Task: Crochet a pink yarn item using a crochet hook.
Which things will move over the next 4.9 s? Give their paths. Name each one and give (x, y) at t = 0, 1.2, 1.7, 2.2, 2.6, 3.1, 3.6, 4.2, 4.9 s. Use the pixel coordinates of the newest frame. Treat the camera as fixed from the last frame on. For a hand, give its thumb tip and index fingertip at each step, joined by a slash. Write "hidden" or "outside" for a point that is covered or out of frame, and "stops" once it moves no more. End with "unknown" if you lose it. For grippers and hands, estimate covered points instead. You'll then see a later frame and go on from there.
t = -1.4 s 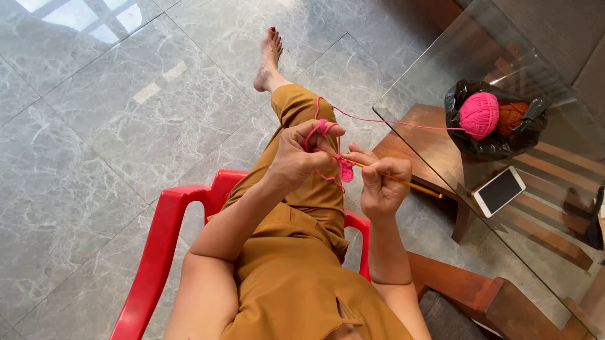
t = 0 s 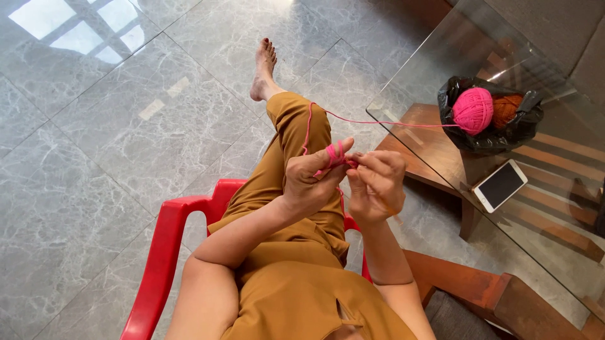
orange crochet hook: (373, 176) (380, 198) (365, 204) (372, 204) (367, 205) (378, 202) (369, 186) (372, 180) (377, 182)
pink crochet piece: (348, 163) (346, 175) (339, 175) (337, 179) (336, 175) (340, 172) (348, 166) (347, 169) (351, 173)
left hand: (344, 166)/(344, 143) (344, 168)/(342, 146) (339, 165)/(335, 147) (331, 169)/(332, 158) (334, 162)/(316, 153) (338, 163)/(331, 118) (344, 165)/(330, 126) (344, 169)/(307, 102) (343, 170)/(319, 115)
right hand: (346, 171)/(356, 169) (357, 188)/(364, 185) (345, 191)/(352, 190) (352, 196)/(357, 193) (344, 192)/(351, 188) (355, 189)/(360, 186) (346, 174)/(357, 174) (349, 174)/(358, 172) (363, 178)/(368, 173)

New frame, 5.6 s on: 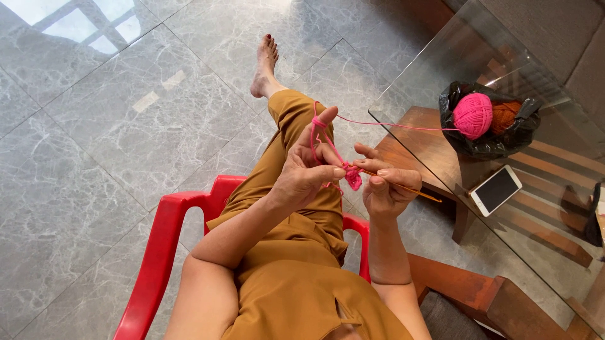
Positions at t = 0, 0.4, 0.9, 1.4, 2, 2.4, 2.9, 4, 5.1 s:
orange crochet hook: (392, 184) (398, 188) (383, 172) (382, 170) (374, 166) (368, 175) (370, 182) (382, 204) (380, 158)
pink crochet piece: (352, 177) (348, 177) (355, 173) (357, 173) (344, 165) (345, 159) (345, 165) (340, 181) (350, 170)
left hand: (344, 173)/(328, 111) (343, 173)/(328, 110) (349, 172)/(332, 119) (354, 177)/(343, 118) (351, 168)/(337, 114) (345, 162)/(329, 121) (345, 172)/(333, 116) (339, 173)/(335, 124) (354, 178)/(340, 123)
right hand: (375, 180)/(383, 176) (377, 183)/(382, 178) (371, 171)/(377, 166) (370, 170)/(373, 167) (358, 164)/(363, 161) (346, 167)/(355, 166) (348, 179)/(354, 175) (367, 200)/(373, 193) (380, 159)/(375, 158)

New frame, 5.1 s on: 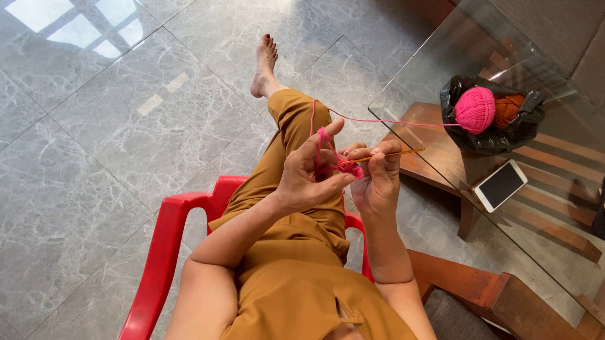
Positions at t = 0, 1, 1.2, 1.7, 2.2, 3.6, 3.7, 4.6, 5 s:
orange crochet hook: (380, 156) (391, 175) (396, 182) (360, 169) (370, 157) (382, 169) (390, 171) (435, 201) (414, 186)
pink crochet piece: (350, 169) (340, 187) (336, 187) (339, 162) (349, 161) (363, 177) (370, 180) (420, 212) (393, 200)
left hand: (354, 177)/(339, 122) (343, 185)/(347, 130) (342, 184)/(348, 127) (340, 163)/(335, 134) (345, 172)/(335, 118) (323, 165)/(334, 156) (319, 177)/(331, 175) (338, 151)/(324, 157) (342, 163)/(319, 158)
right hand: (380, 157)/(376, 156) (386, 181)/(387, 173) (385, 187)/(387, 181) (346, 170)/(351, 167) (366, 159)/(371, 154) (370, 176)/(374, 169) (377, 178)/(382, 170) (442, 211)/(445, 205) (411, 195)/(414, 187)

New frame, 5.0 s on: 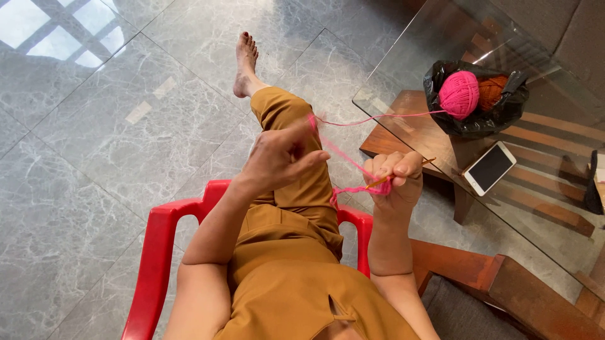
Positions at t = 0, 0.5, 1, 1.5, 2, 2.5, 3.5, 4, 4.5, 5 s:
orange crochet hook: (401, 173) (370, 161) (368, 163) (363, 176) (370, 156) (377, 154) (379, 166) (371, 172) (364, 186) (351, 188)
pink crochet piece: (381, 188) (352, 169) (338, 164) (328, 163) (343, 162) (343, 163) (335, 167) (327, 162) (327, 160) (325, 156)
left hand: (326, 156)/(302, 152) (342, 194)/(315, 101) (340, 170)/(290, 100) (337, 158)/(281, 107) (339, 176)/(303, 104) (331, 168)/(307, 106) (324, 162)/(306, 107) (320, 147)/(301, 114) (321, 148)/(304, 118) (323, 146)/(303, 122)
right hand: (398, 182)/(401, 173) (363, 167)/(369, 162) (351, 161)/(357, 157) (338, 164)/(341, 162) (363, 157)/(363, 153) (368, 157)/(369, 152) (357, 168)/(358, 162) (347, 164)/(347, 160) (343, 170)/(344, 169) (331, 172)/(331, 167)

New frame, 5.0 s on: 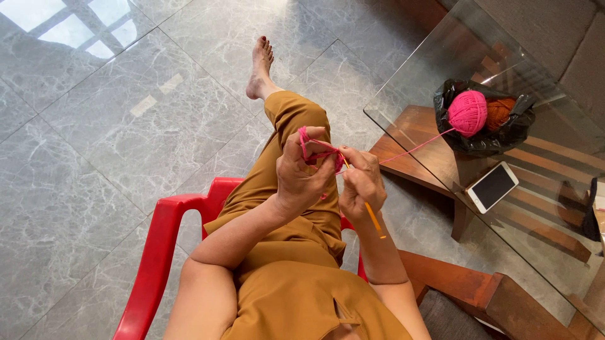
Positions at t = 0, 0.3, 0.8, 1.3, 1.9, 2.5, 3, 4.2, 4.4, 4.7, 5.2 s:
orange crochet hook: (363, 195) (358, 194) (376, 185) (379, 186) (360, 160) (363, 165) (354, 181) (385, 195) (390, 182) (378, 169) (405, 178)
pink crochet piece: (338, 163) (343, 166) (336, 172) (333, 177) (345, 171) (343, 173) (345, 161) (336, 186) (338, 186) (352, 175) (376, 169)
left hand: (336, 154)/(320, 129) (343, 159)/(324, 124) (333, 167)/(326, 121) (327, 169)/(326, 129) (334, 164)/(332, 135) (347, 174)/(347, 131) (342, 161)/(330, 119) (334, 174)/(339, 132) (335, 176)/(341, 138) (349, 175)/(344, 137) (341, 166)/(348, 161)
right hand: (344, 179)/(344, 174) (341, 176)/(345, 174) (354, 179)/(354, 173) (359, 183)/(359, 175) (358, 160)/(358, 158) (355, 167)/(354, 164) (339, 171)/(343, 170) (372, 195)/(370, 186) (384, 186)/(378, 178) (375, 171)/(369, 167) (396, 173)/(395, 169)

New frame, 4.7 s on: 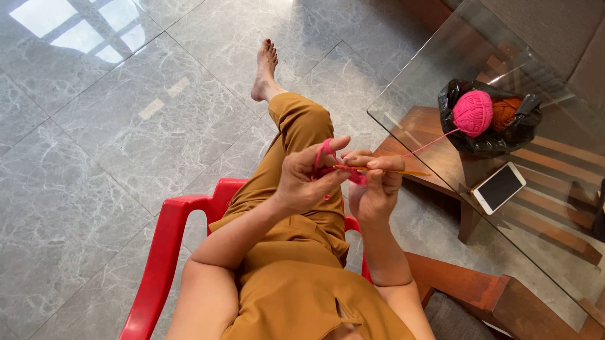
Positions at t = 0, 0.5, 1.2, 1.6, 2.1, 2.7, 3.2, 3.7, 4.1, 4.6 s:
orange crochet hook: (382, 170) (409, 179) (394, 189) (404, 181) (396, 180) (393, 183) (401, 181) (386, 179) (376, 192) (380, 186)
pink crochet piece: (355, 177) (379, 170) (370, 200) (385, 199) (377, 197) (375, 199) (388, 200) (362, 187) (354, 170) (354, 180)
left hand: (352, 177)/(347, 138) (344, 168)/(351, 163) (325, 141)/(336, 123) (340, 171)/(316, 179) (337, 179)/(331, 107) (341, 200)/(330, 106) (305, 164)/(324, 153) (354, 194)/(347, 123) (356, 175)/(322, 120) (348, 180)/(322, 109)
right hand: (378, 172)/(372, 168) (400, 174)/(399, 171) (390, 195)/(385, 189) (407, 187)/(398, 182) (394, 186)/(389, 181) (391, 188)/(386, 184) (405, 186)/(398, 183) (377, 182)/(374, 178) (357, 182)/(360, 177) (368, 184)/(368, 176)

